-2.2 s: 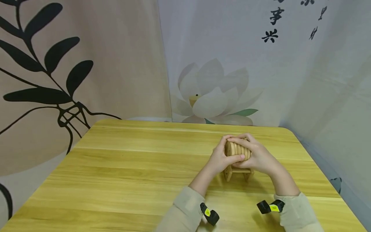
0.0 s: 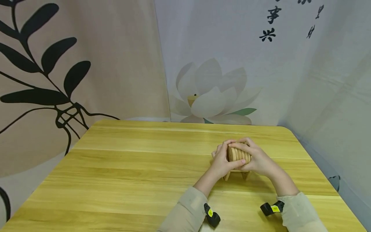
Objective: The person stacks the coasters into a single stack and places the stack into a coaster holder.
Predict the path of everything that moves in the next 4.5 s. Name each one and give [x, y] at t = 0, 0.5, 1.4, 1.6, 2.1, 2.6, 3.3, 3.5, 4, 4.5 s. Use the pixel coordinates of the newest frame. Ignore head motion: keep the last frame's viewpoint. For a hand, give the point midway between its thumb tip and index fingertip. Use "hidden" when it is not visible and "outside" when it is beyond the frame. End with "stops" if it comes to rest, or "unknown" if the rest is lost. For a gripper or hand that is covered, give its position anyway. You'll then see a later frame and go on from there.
left hand: [237, 150] [237, 150] [237, 150] [237, 150] [235, 150] [235, 150] [232, 148] [232, 147] [223, 148] [209, 150]
right hand: [230, 157] [229, 157] [229, 158] [228, 157] [227, 159] [228, 159] [231, 158] [232, 156] [237, 151] [244, 147]

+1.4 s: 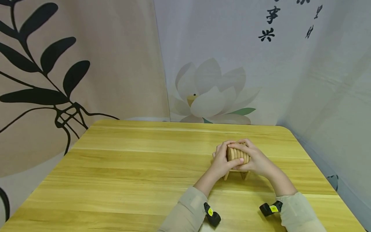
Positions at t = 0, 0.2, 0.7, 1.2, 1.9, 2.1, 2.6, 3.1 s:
left hand: [236, 150] [236, 150] [235, 149] [235, 149] [231, 147] [232, 146] [223, 148] [209, 150]
right hand: [229, 157] [228, 157] [227, 158] [227, 159] [230, 157] [231, 156] [236, 150] [243, 147]

